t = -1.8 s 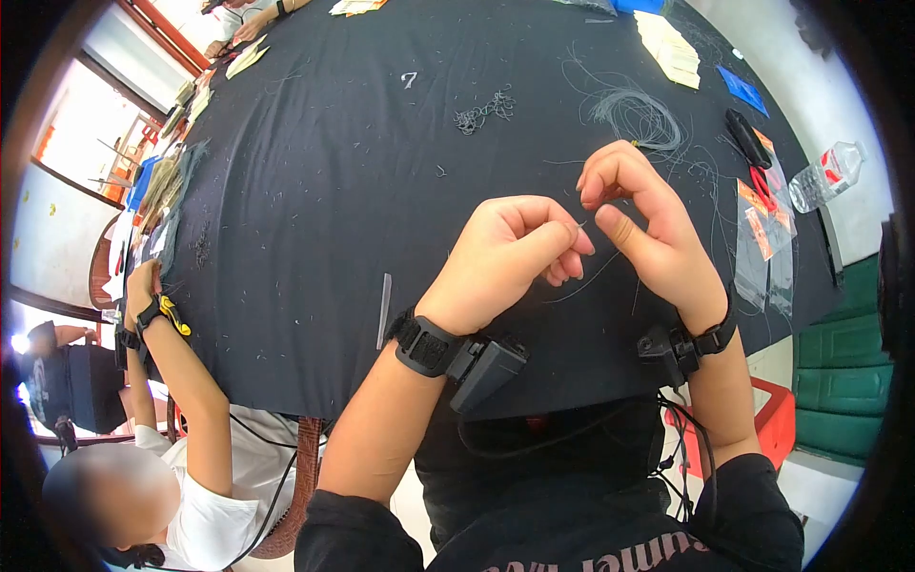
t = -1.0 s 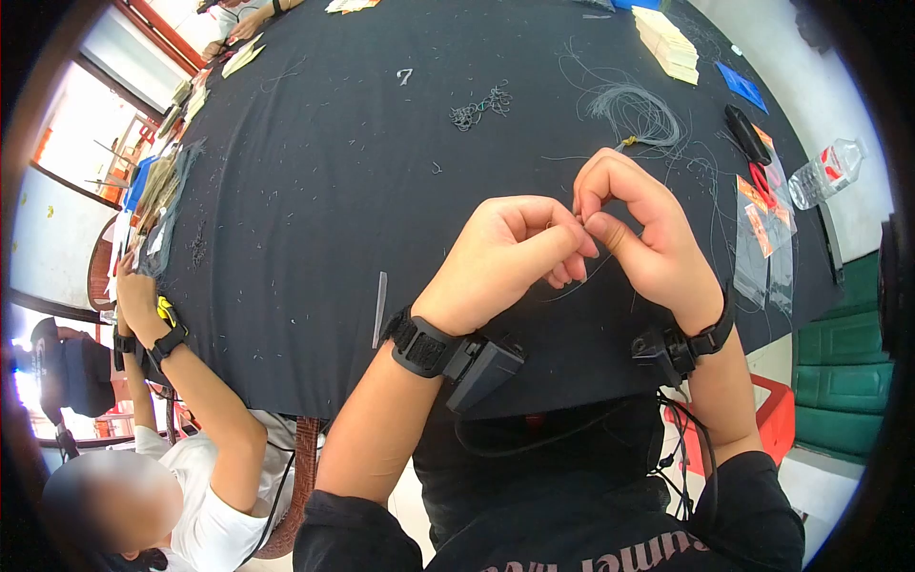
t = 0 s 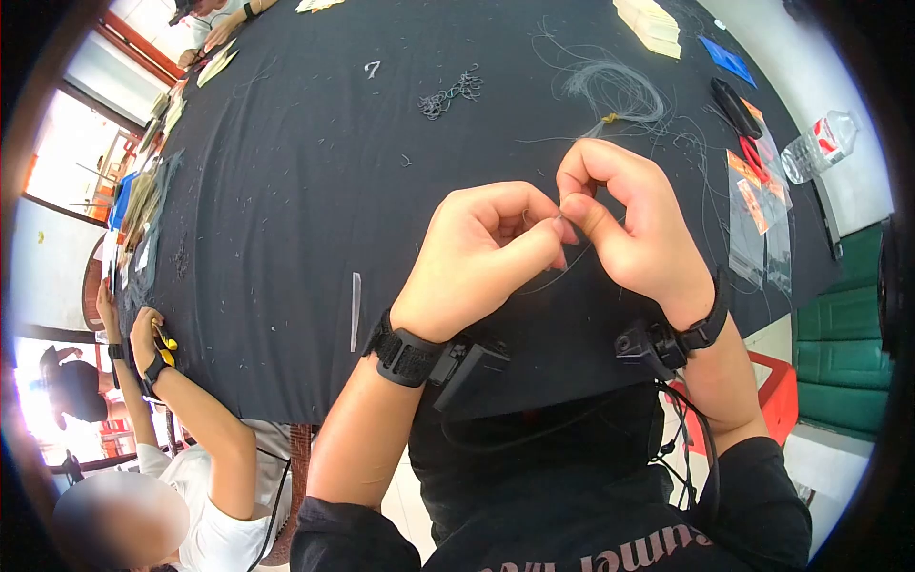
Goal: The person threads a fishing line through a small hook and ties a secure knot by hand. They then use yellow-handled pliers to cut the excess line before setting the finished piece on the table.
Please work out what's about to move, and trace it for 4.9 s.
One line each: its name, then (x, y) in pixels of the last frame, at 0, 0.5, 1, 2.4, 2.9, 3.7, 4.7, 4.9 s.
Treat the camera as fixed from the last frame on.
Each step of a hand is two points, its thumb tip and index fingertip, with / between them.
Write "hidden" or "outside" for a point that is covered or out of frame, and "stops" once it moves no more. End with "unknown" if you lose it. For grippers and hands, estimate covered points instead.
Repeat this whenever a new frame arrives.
small dark fishing hook: (559, 216) (554, 214) (556, 210) (561, 195) (559, 204) (564, 210) (558, 218) (560, 217)
left hand: (554, 226)/(562, 232) (541, 224)/(547, 233) (548, 220)/(558, 226) (551, 212)/(562, 216) (549, 216)/(560, 221) (546, 208)/(568, 228) stops
right hand: (570, 199)/(580, 201) (564, 200)/(573, 202) (565, 193)/(575, 197) (563, 192)/(575, 182) (568, 197)/(581, 194) (585, 201)/(579, 190) (583, 205)/(570, 196) unknown

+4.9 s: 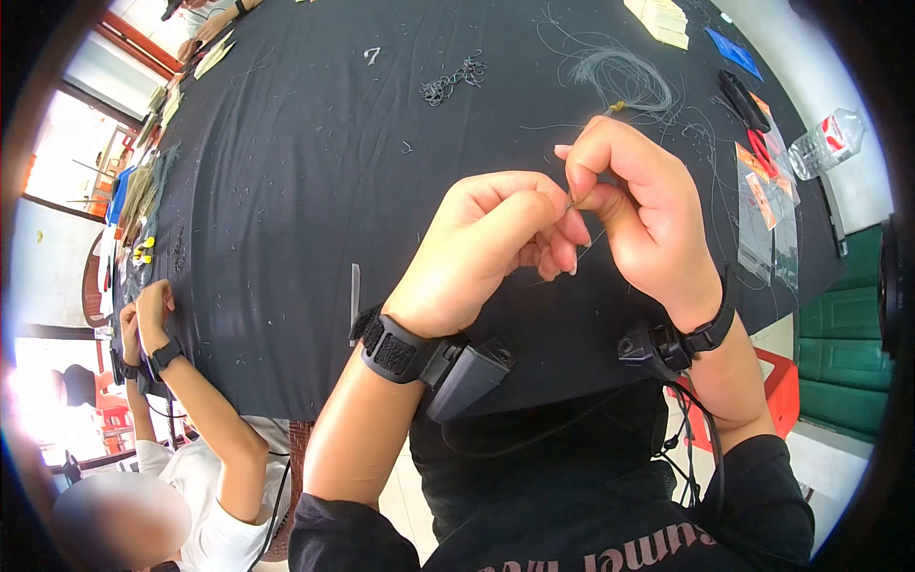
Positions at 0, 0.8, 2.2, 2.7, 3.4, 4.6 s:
thin gray fishing line: (590, 246) (626, 218) (649, 164) hidden hidden hidden
small dark fishing hook: (570, 204) (628, 139) hidden hidden hidden hidden
thin gray fishing line: hidden hidden hidden hidden (667, 56) (533, 178)
left hand: (551, 193)/(577, 219) (549, 191)/(560, 233) (547, 198)/(568, 223) (655, 156)/(635, 96) (653, 153)/(625, 96) (475, 120)/(531, 137)

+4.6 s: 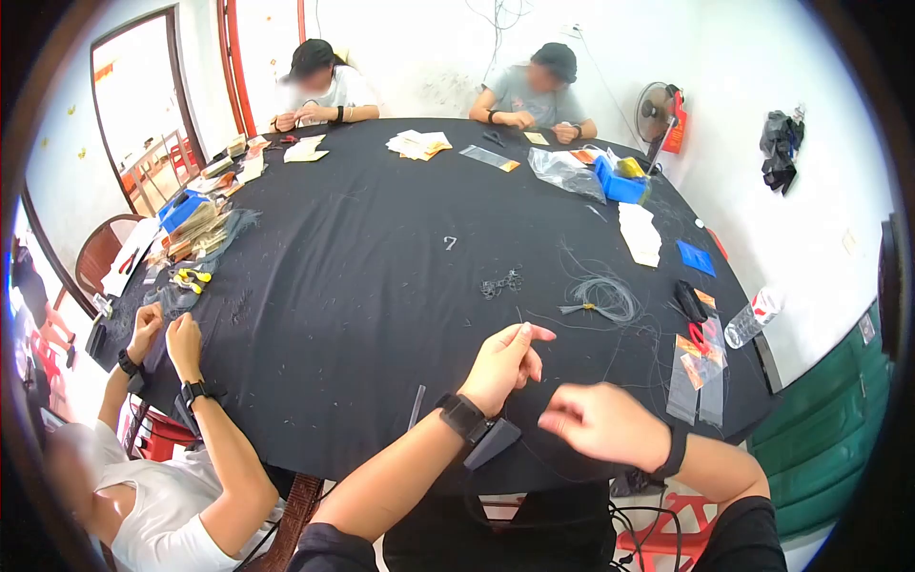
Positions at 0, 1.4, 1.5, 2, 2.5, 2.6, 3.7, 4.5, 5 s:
thin gray fishing line: (550, 357) hidden hidden (522, 423) (526, 423) (526, 424) (533, 425) stops
small dark fishing hook: hidden (510, 285) (513, 284) (522, 271) (520, 327) (521, 327) (548, 353) (556, 355) (560, 356)
left hand: (527, 323)/(550, 337) (531, 330)/(555, 345) (526, 329)/(550, 344) (508, 320)/(533, 330) (509, 318)/(535, 316) (510, 319)/(536, 317) (547, 359)/(565, 380) (551, 355)/(554, 361) (552, 354)/(556, 359)
right hand: (549, 415)/(561, 414) (514, 286)/(513, 278) (515, 284)/(516, 277) (526, 274)/(528, 269) (533, 332)/(537, 324) (534, 332)/(537, 324) (553, 353)/(553, 349) (560, 357)/(561, 352) (563, 357)/(564, 351)

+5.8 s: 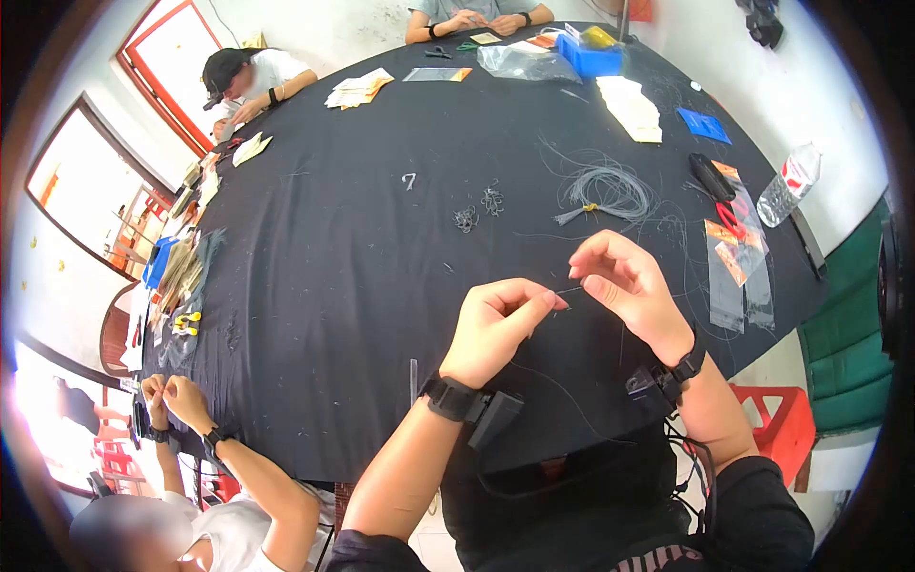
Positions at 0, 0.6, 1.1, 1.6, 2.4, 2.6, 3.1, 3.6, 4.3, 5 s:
thin gray fishing line: (555, 383) (568, 386) stops
small dark fishing hook: (556, 295) (561, 295) (566, 293) (568, 297) (569, 301) (571, 300) (572, 301) (569, 299) (577, 304) (579, 303)
right hand: (579, 286)/(578, 270) (574, 295)/(582, 292) (574, 297)/(579, 289) (574, 293)/(582, 288) (573, 294)/(579, 289) (575, 292)/(583, 289) (574, 294)/(585, 291) (573, 295)/(580, 289) (580, 293)/(591, 291) (582, 292)/(594, 288)

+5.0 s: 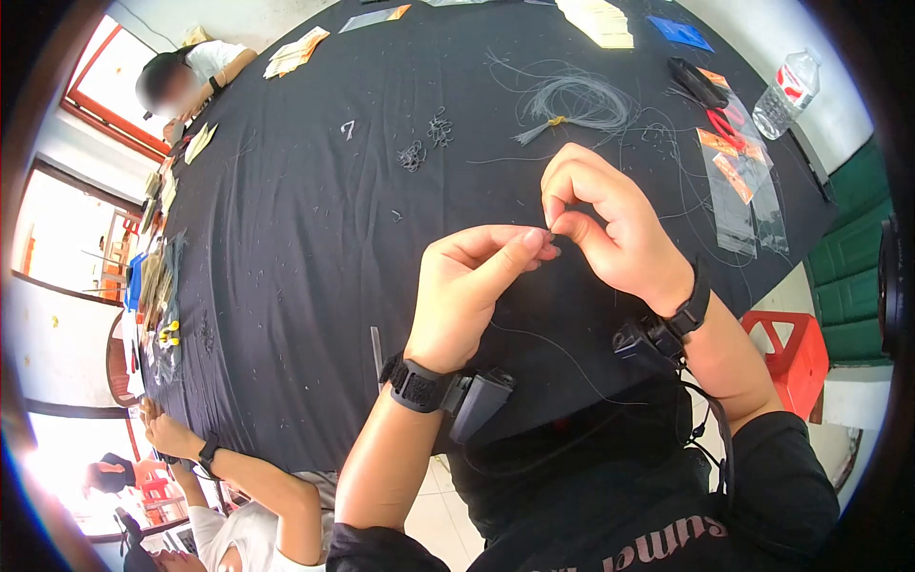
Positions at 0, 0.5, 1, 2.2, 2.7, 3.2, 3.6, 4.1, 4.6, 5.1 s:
thin gray fishing line: (555, 343) (553, 343) (552, 344) (554, 347) (554, 348) (554, 344) (555, 344) (524, 327) (487, 332) (481, 300)
small dark fishing hook: (549, 236) (544, 235) (543, 237) (540, 235) (537, 238) (541, 237) (543, 241) (485, 209) (444, 192) (436, 184)
left hand: (528, 236)/(542, 238) (528, 238)/(537, 235) (531, 241)/(539, 238) (525, 239)/(532, 237) (525, 239)/(531, 237) (524, 234)/(535, 239) (529, 240)/(537, 241) (472, 214)/(481, 214) (431, 205)/(442, 199) (421, 200)/(434, 192)
right hand: (552, 221)/(565, 215) (545, 219)/(554, 214) (545, 227)/(554, 220) (546, 225)/(554, 216) (545, 228)/(554, 219) (547, 226)/(560, 221) (547, 227)/(558, 221) (531, 301)/(527, 289) (543, 323)/(498, 355) (545, 394)/(530, 387)

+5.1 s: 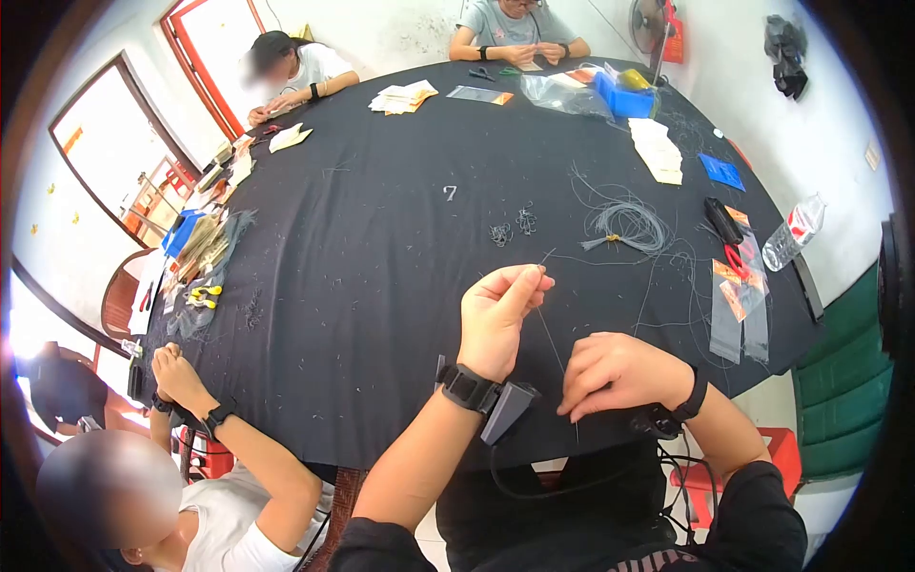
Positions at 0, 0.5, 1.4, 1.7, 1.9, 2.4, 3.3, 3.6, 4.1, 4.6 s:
thin gray fishing line: (553, 347) (581, 346) (591, 327) (605, 298) (603, 312) (598, 322) (593, 324) (582, 319) (577, 342) (571, 336)
small dark fishing hook: (542, 265) (539, 265) (538, 263) (561, 296) (569, 306) (570, 307) (566, 304) (557, 288) stops
left hand: (530, 272)/(537, 269) (530, 272)/(537, 270) (528, 268)/(532, 265) (553, 297)/(554, 293) (561, 311)/(561, 301) (563, 311)/(563, 306) (558, 309)/(556, 305) (549, 291)/(547, 292) stops
right hand: (580, 420)/(571, 413) (638, 435)/(629, 433) (722, 307)/(715, 347) (637, 312)/(657, 329) (628, 325)/(652, 336) (621, 336)/(648, 343) (618, 337)/(639, 350) (601, 308)/(596, 323) (578, 306)/(577, 304) (583, 307)/(581, 299)

